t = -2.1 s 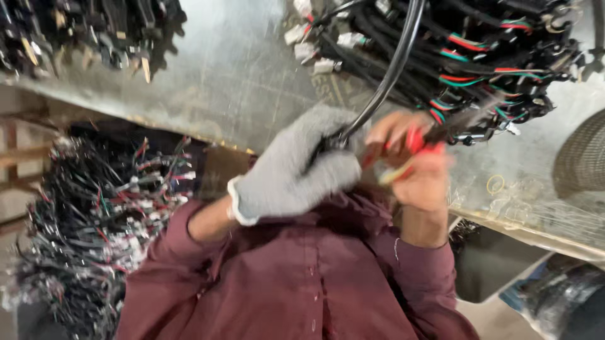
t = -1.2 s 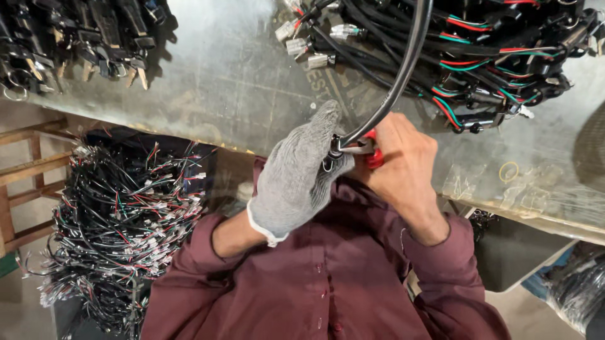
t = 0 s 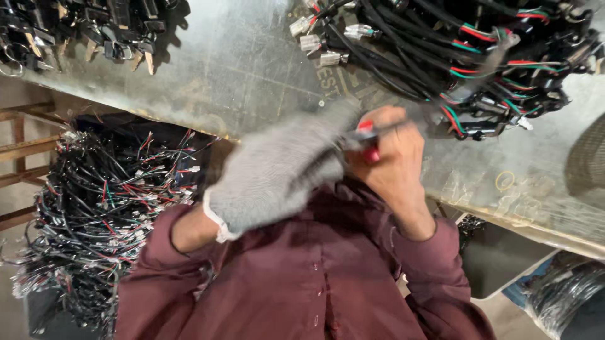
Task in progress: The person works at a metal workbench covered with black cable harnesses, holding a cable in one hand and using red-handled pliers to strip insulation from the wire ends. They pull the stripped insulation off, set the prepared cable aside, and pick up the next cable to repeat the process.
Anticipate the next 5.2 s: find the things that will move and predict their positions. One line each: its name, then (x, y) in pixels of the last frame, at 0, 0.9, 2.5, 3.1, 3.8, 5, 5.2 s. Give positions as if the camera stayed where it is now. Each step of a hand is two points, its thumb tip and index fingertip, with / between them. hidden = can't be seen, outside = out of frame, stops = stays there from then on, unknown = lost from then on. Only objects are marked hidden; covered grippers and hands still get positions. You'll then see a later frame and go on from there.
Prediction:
red and yellow pliers: (369, 140) (346, 119) stops
black cable harness with key switch: (373, 133) (172, 6) stops
black cable harness with key switch: hidden (524, 46) (297, 77) (273, 130) (279, 126) (292, 129) (348, 97)
left hand: (325, 170)/(331, 114) (327, 121)/(331, 54) (295, 124)/(311, 108) (308, 143)/(305, 123) (310, 148)/(284, 68) (333, 172)/(340, 164) (334, 144)/(348, 113)
right hand: (345, 149)/(363, 128) outside (383, 120)/(389, 89) (329, 137)/(332, 108) (331, 143)/(325, 116) (332, 171)/(328, 134) (346, 153)/(358, 129)

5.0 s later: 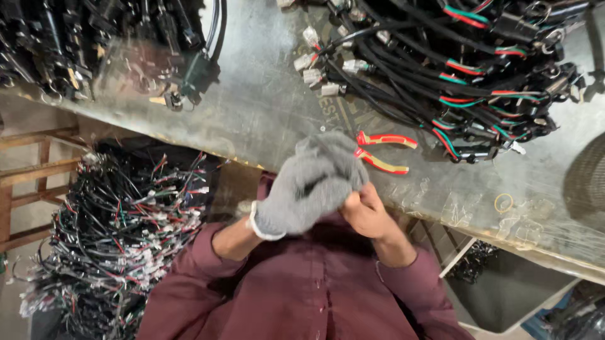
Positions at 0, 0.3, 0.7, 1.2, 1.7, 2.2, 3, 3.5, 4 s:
black cable harness with key switch: (307, 151) (360, 122) (371, 127) (367, 173) (367, 169) (367, 164) (366, 164) (372, 152) (340, 128)
left hand: (344, 190)/(351, 182) (346, 164)/(360, 135) (346, 202)/(352, 152) (329, 198)/(336, 157) (326, 195)/(340, 159) (329, 189)/(335, 152) (328, 189)/(331, 155) (318, 187)/(321, 170) (302, 158)/(318, 145)
right hand: (346, 193)/(343, 158) (360, 174)/(371, 152) (362, 165)/(361, 151) (363, 178)/(365, 171) (352, 179)/(355, 167) (357, 172)/(359, 161) (349, 174)/(344, 161) (329, 179)/(329, 169) (358, 160)/(392, 140)

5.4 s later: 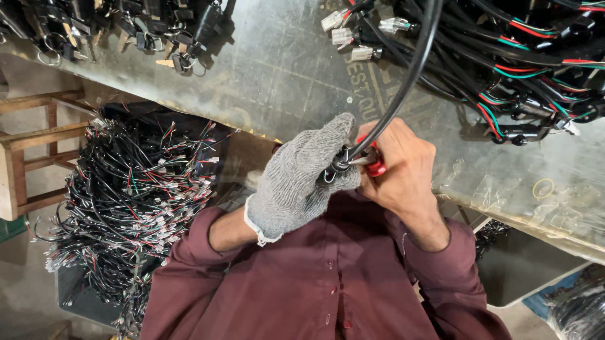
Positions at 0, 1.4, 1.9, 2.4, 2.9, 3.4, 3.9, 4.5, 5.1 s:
red and yellow pliers: (372, 161) (362, 129) (394, 100) stops
black cable harness with key switch: (380, 127) (190, 40) outside stops
black cable harness with key switch: hidden hidden hidden (373, 146) (340, 152) (471, 261) (382, 105) (324, 118) (327, 117)
left hand: (353, 181)/(344, 123) (233, 93)/(201, 41) (385, 150)/(395, 89) (381, 127)/(394, 107) (359, 172)/(381, 155) (423, 258)/(427, 237) (373, 150)/(379, 116) (363, 157)/(347, 66) (369, 145)/(366, 83)
right hand: (364, 156)/(367, 136) (351, 142)/(389, 104) unknown

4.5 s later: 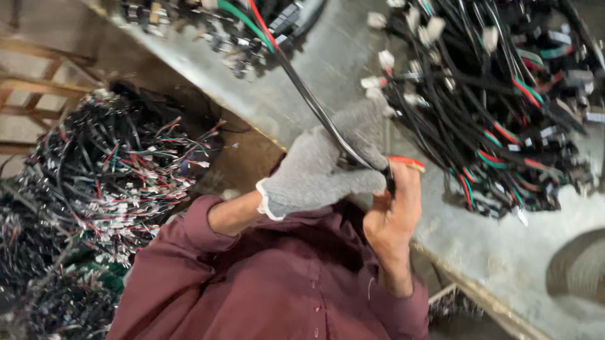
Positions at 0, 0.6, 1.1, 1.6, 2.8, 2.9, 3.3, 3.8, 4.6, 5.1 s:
red and yellow pliers: (399, 162) (399, 162) (399, 162) (399, 162) (399, 162) (399, 162) (399, 162) (386, 163) (372, 180) (373, 186)
black cable harness with key switch: (348, 149) (352, 149) (435, 153) (401, 156) (489, 169) (482, 163) (421, 143) (390, 120) (393, 164) (391, 158)
left hand: (377, 185)/(383, 115) (384, 177)/(393, 131) (401, 171)/(411, 118) (390, 187)/(412, 149) unknown
right hand: (386, 192)/(391, 163) (384, 192)/(397, 165) (428, 178)/(414, 159) (379, 182)/(395, 172) (480, 206)/(466, 175) (476, 205)/(472, 169) (417, 201)/(426, 157) (365, 163)/(392, 143) (349, 166)/(379, 173) (361, 179)/(379, 177)

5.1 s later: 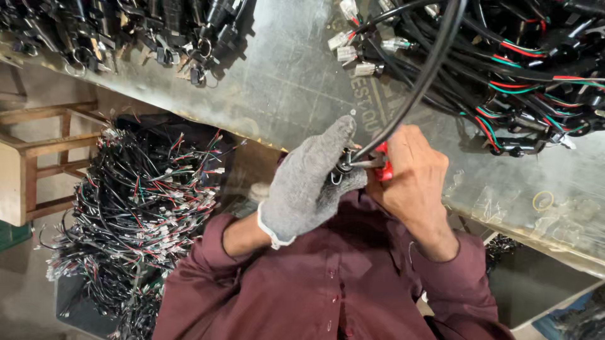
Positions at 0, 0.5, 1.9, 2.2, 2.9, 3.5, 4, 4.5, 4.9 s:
red and yellow pliers: (380, 162) (378, 169) (394, 126) stops
black cable harness with key switch: (384, 135) (391, 132) outside stops
black cable harness with key switch: hidden hidden hidden (598, 67) (463, 170) (464, 230) (574, 128) (355, 130) (350, 119)
left hand: (357, 179)/(348, 120) (347, 175)/(353, 131) (329, 113)/(320, 62) (377, 163)/(385, 108) (376, 204)/(396, 154) (460, 257)/(468, 238) (395, 195)/(401, 203) (386, 158)/(396, 135) (384, 154)/(364, 70)
right hand: (365, 156)/(385, 149) (359, 178)/(379, 160) unknown

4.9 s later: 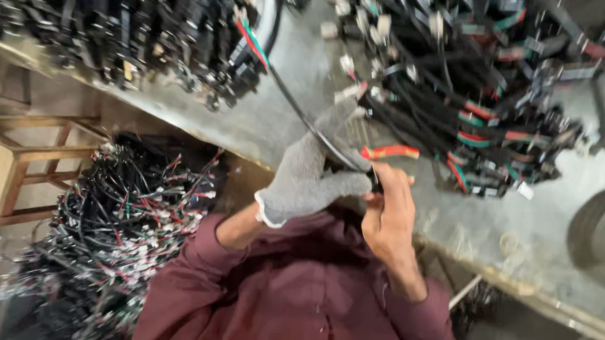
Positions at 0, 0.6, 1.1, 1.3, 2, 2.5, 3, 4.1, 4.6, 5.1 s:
red and yellow pliers: (376, 156) (376, 156) (376, 156) (376, 156) (415, 166) (377, 191) (369, 190) hidden (378, 163) (378, 163)
black cable harness with key switch: (338, 154) (364, 156) (325, 200) (352, 161) (383, 165) (381, 178) (371, 165) (389, 189) (216, 57) hidden
left hand: (364, 185)/(353, 115) (365, 200)/(361, 153) (352, 233)/(363, 213) (357, 204)/(362, 199) (343, 192)/(359, 169) (336, 195)/(345, 172) (348, 207)/(346, 157) (344, 228)/(366, 177) (247, 77)/(209, 24) (383, 180)/(390, 126)
right hand: (380, 198)/(377, 168) (373, 197)/(360, 187) (360, 229)/(331, 193) (354, 206)/(348, 178) (395, 172)/(415, 159) (346, 182)/(371, 179) (355, 193)/(367, 178) (329, 190)/(356, 178) (412, 155)/(432, 128) (484, 112)/(486, 109)

